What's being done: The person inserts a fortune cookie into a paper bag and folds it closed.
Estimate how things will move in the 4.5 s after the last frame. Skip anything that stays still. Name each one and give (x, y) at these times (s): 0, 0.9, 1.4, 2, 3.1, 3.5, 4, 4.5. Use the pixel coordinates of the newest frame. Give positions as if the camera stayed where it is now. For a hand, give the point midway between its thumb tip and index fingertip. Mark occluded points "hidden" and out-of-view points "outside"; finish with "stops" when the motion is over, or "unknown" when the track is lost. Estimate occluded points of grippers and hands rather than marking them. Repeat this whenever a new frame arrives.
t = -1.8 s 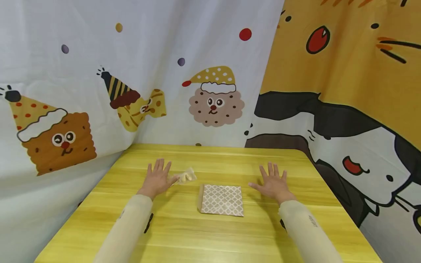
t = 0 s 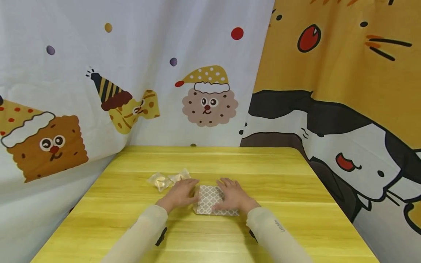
wrapped fortune cookie: (160, 182) (160, 182) (160, 182) (160, 182) (160, 182) (160, 182) (154, 177) (174, 175)
left hand: (200, 190) (198, 198) (198, 198) (189, 185) (152, 174) (152, 177) (150, 174) (168, 173)

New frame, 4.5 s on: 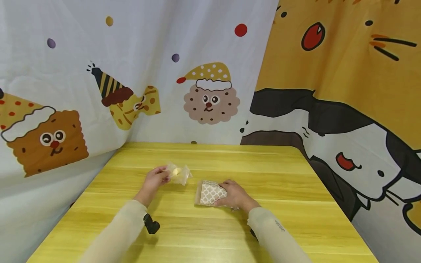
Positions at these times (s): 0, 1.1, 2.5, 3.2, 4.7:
wrapped fortune cookie: (176, 172) (199, 192) hidden hidden hidden
left hand: (169, 170) (194, 191) (203, 192) (189, 183) (181, 176)

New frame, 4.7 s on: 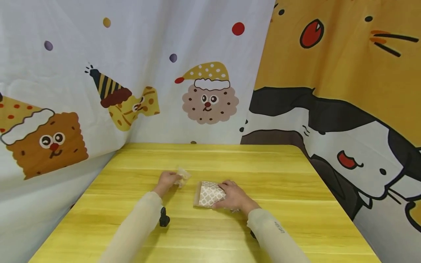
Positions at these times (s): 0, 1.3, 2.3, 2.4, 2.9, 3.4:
patterned paper bag: (214, 195) (214, 195) (213, 195) (214, 196) (214, 195) (217, 185)
wrapped fortune cookie: (182, 178) (187, 185) (197, 192) hidden hidden hidden
left hand: (180, 176) (184, 183) (197, 191) (199, 191) (203, 193) unknown
right hand: (217, 195) (216, 195) (216, 196) (216, 195) (216, 196) (219, 182)

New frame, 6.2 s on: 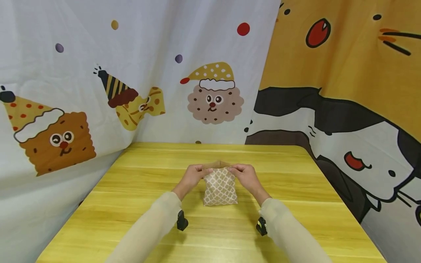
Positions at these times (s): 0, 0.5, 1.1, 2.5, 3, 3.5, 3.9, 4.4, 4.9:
patterned paper bag: (220, 185) (220, 187) (221, 189) (223, 190) (224, 189) (224, 192) stops
left hand: (212, 171) (217, 171) (212, 175) (215, 175) (218, 174) (221, 174) (221, 175) (214, 175) (210, 175)
right hand: (230, 170) (231, 171) (232, 175) (235, 169) (227, 171) (223, 173) (221, 173) (224, 173) (225, 173)

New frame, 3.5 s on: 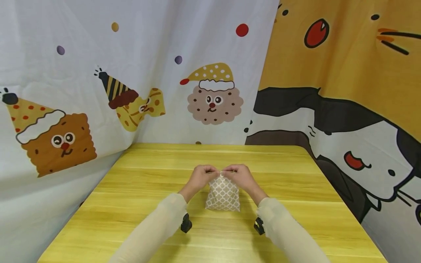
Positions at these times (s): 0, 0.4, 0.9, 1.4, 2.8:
left hand: (221, 174) (221, 175) (214, 175) (210, 175) unknown

